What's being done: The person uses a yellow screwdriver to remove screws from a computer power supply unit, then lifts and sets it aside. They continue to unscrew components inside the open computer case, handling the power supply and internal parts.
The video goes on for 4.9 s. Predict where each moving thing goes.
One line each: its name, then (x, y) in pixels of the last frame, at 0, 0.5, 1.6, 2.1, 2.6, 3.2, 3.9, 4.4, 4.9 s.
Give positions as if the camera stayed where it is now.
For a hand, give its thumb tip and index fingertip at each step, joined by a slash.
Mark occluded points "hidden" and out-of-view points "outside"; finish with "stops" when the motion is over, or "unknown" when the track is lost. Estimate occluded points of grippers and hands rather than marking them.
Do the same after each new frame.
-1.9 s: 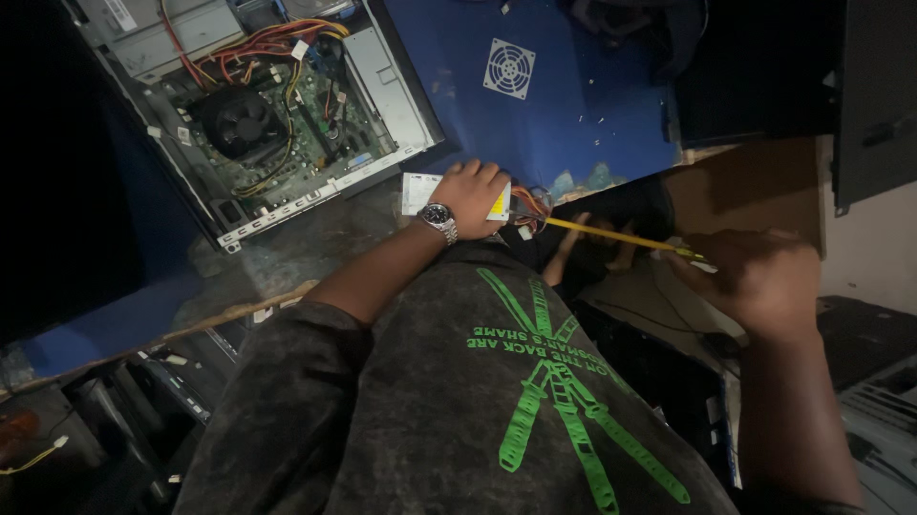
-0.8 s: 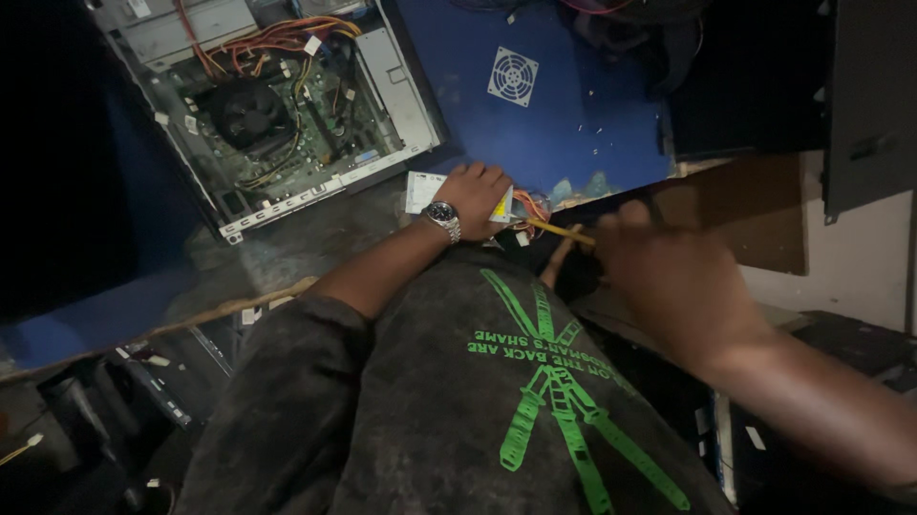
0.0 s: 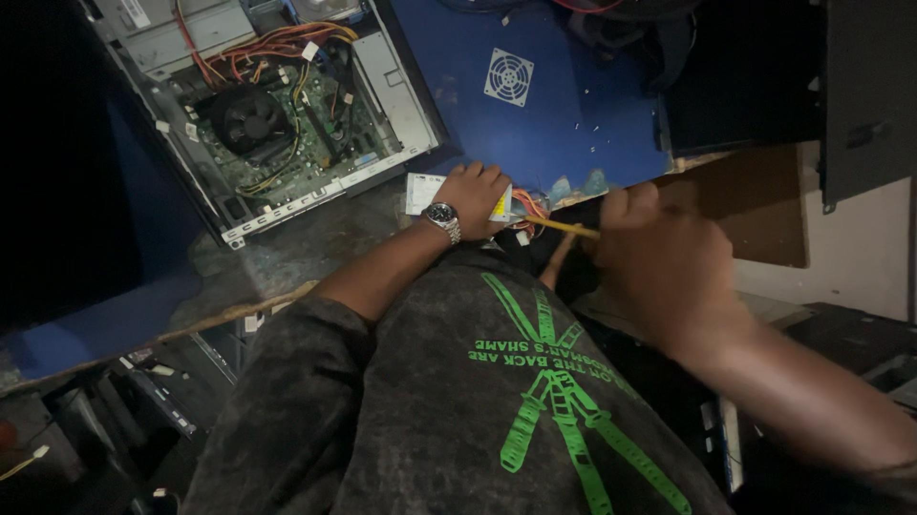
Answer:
yellow screwdriver: (585, 232) (571, 234) (581, 241) (579, 231) (597, 237) (589, 238) (594, 237) (603, 231) (594, 237)
right hand: (629, 231)/(650, 225) (618, 241)/(625, 247) (602, 267)/(660, 306) (606, 261)/(663, 271) (610, 248)/(667, 237) (624, 245)/(639, 256) (627, 255)/(641, 251) (658, 229)/(670, 235) (635, 243)/(646, 253)

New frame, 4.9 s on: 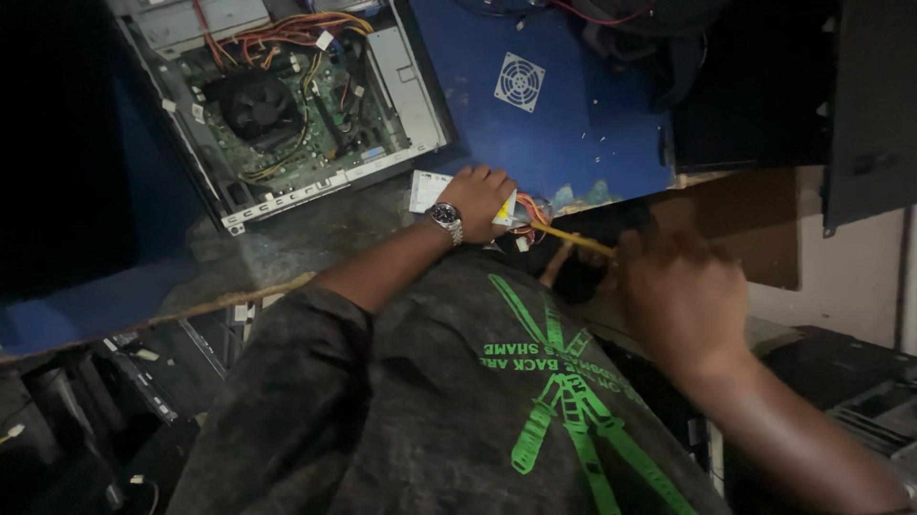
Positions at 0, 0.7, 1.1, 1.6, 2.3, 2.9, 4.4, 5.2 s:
yellow screwdriver: (595, 246) (617, 271) (575, 226) (529, 200) (540, 187) (385, 196) (556, 137) (449, 100)
silver power supply unit: (463, 199) (469, 200) (465, 223) (464, 223) (472, 201) stops
left hand: (508, 230)/(516, 183) (464, 231)/(478, 165) (433, 238)/(442, 203) (428, 212)/(449, 187) (373, 207)/(377, 186) (445, 223)/(464, 214) (351, 236)/(354, 226) (452, 230)/(457, 199)
right hand: (635, 255)/(646, 266) (657, 315)/(669, 314) (549, 271)/(537, 293) (500, 221)/(472, 236) (508, 245)/(499, 253) (458, 252)/(474, 244) (566, 154)/(576, 154) (453, 203)/(447, 208)

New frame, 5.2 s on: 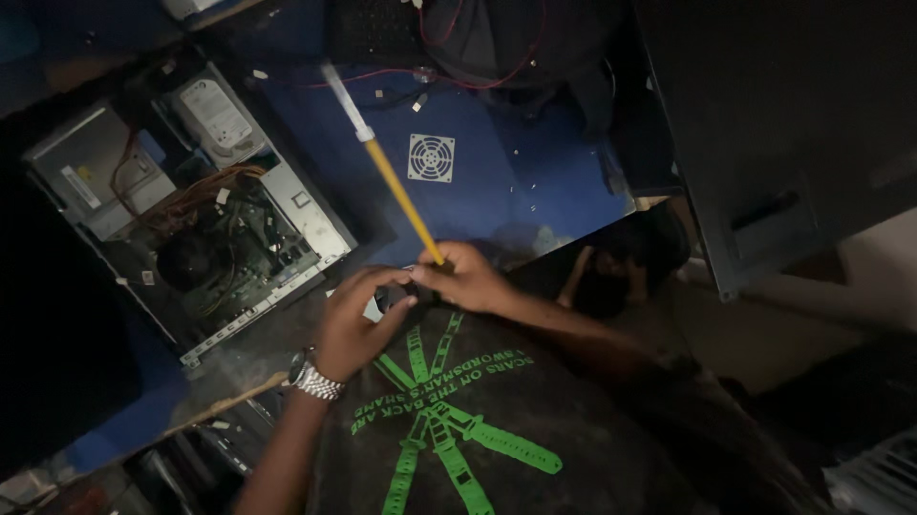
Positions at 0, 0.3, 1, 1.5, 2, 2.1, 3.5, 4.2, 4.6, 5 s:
yellow screwdriver: (391, 177) (388, 172) (359, 234) (404, 252) (398, 270) (394, 283) (435, 353) (435, 337) (439, 335) (446, 326)
left hand: (409, 304)/(404, 277) (408, 292)/(399, 274) (285, 259)/(291, 261) (265, 238)/(272, 230) (266, 268)/(270, 260) (261, 281)/(262, 273) (387, 285)/(395, 287) (394, 280)/(398, 276) (397, 283)/(405, 273) (406, 281)/(411, 267)
right hand: (415, 272)/(414, 274) (407, 273)/(411, 277) (412, 302)/(402, 286) (465, 282)/(452, 257) (466, 295)/(450, 276) (462, 304)/(447, 287) (503, 434)/(492, 409) (477, 432)/(465, 415) (481, 430)/(468, 415) (494, 420)/(477, 408)

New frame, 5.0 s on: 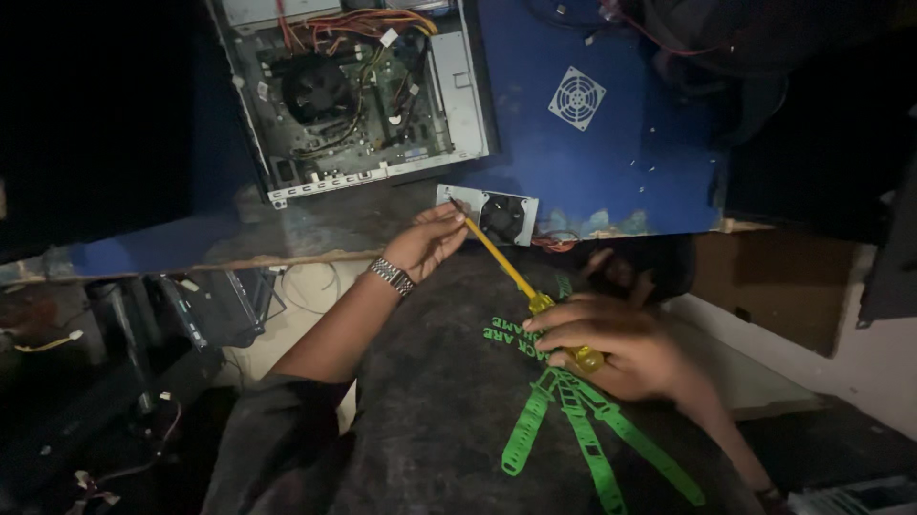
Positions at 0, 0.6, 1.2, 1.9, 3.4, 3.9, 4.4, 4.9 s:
yellow screwdriver: (509, 267) (511, 256) (513, 252) (494, 203) (486, 185) (486, 190) stops
silver power supply unit: (487, 215) (487, 215) (487, 215) (465, 218) (467, 223) (469, 219) (470, 214) (481, 226)
left hand: (466, 211)/(473, 200) (469, 201)/(474, 192) (472, 196)/(476, 188) (462, 208)/(463, 179) (475, 193)/(487, 159) (483, 206)/(500, 175) (499, 209)/(508, 168) (489, 196)/(503, 159)
right hand: (551, 366)/(541, 350) (547, 338)/(534, 322) (548, 327)/(536, 312) (472, 212)/(509, 196) (476, 205)/(512, 186) (474, 209)/(514, 189) (500, 206)/(523, 185) (508, 223)/(513, 184)

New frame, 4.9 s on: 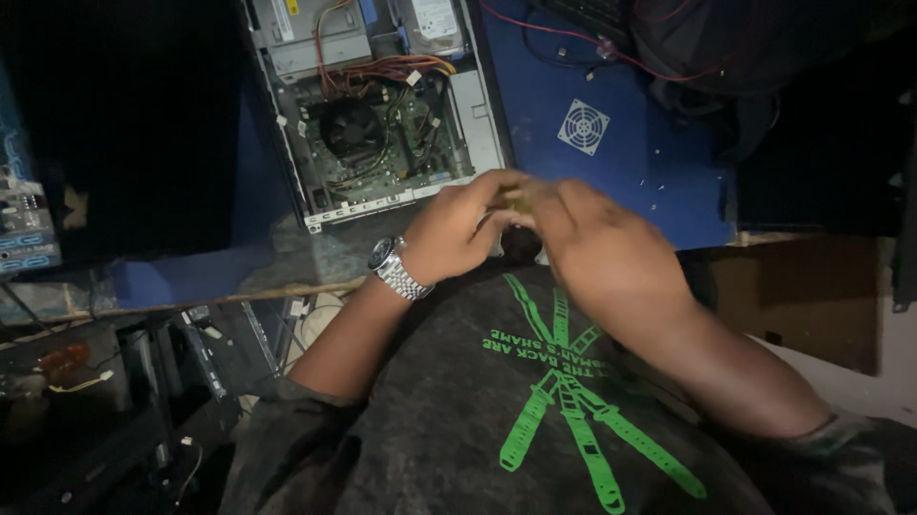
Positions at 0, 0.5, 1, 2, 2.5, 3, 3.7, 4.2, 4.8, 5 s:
yellow screwdriver: (516, 199) (522, 204) (528, 209) (530, 191) (566, 230) (584, 246) (577, 264) (585, 237) (574, 207) (576, 207)
silver power supply unit: (504, 240) (488, 221) (493, 227) (489, 232) (499, 238) stops
square metal fan grille: (582, 127) (582, 127) (582, 127) (582, 127) (582, 127) (582, 127) (558, 147) (599, 158) (635, 211) (643, 227)
left hand: (509, 216)/(520, 181) (510, 215)/(505, 198) (519, 226)/(527, 199) (499, 222)/(507, 190) (498, 220)/(497, 207) (533, 162)/(545, 132) (516, 180)/(545, 120) (529, 186)/(538, 192) (524, 259)/(516, 273) (525, 275)/(520, 288)
right hand: (533, 230)/(535, 191) (511, 225)/(533, 203) (493, 221)/(561, 218) (504, 198)/(543, 187) (603, 269)/(619, 237) (576, 285)/(582, 313) (576, 295)/(574, 302) (583, 270)/(581, 289) (571, 238)/(573, 246) (571, 238)/(574, 244)

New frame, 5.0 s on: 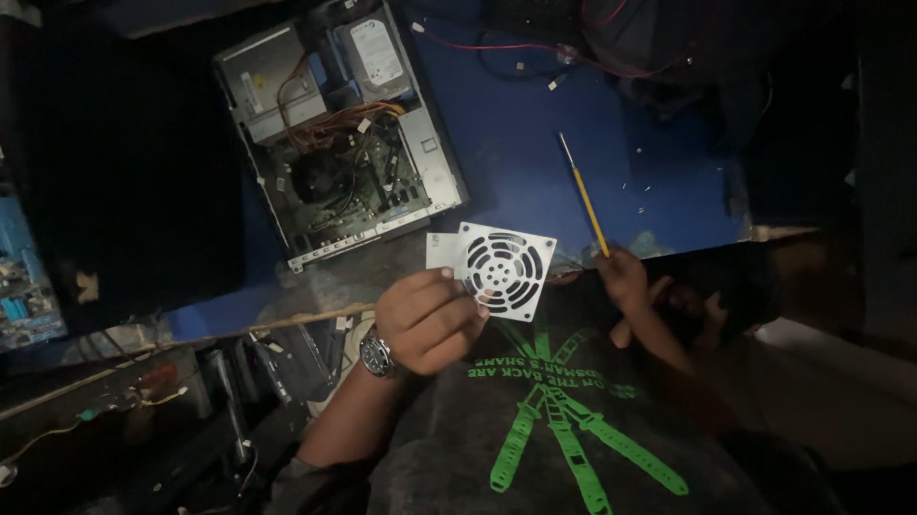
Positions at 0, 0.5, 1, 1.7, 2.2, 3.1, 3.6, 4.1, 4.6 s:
yellow screwdriver: (589, 207) (591, 203) (586, 207) (586, 207) (615, 195) (644, 164) (655, 164) (640, 181) (604, 187)
square metal fan grille: (504, 272) (493, 260) stops
left hand: (482, 300)/(472, 314) (480, 251)/(474, 231) (476, 230)/(477, 225) (464, 242)/(473, 234) (468, 238)/(474, 232) (468, 242)/(471, 236) (472, 240)/(473, 234) (474, 239)/(473, 234) (478, 235)/(483, 229)
right hand: (585, 240)/(591, 246) (588, 238)/(595, 252) (585, 243)/(590, 256) (583, 244)/(587, 261) (595, 231)/(607, 247) (619, 204)/(631, 203) (622, 204)/(636, 203) (608, 223)/(621, 221) (572, 236)/(582, 232)

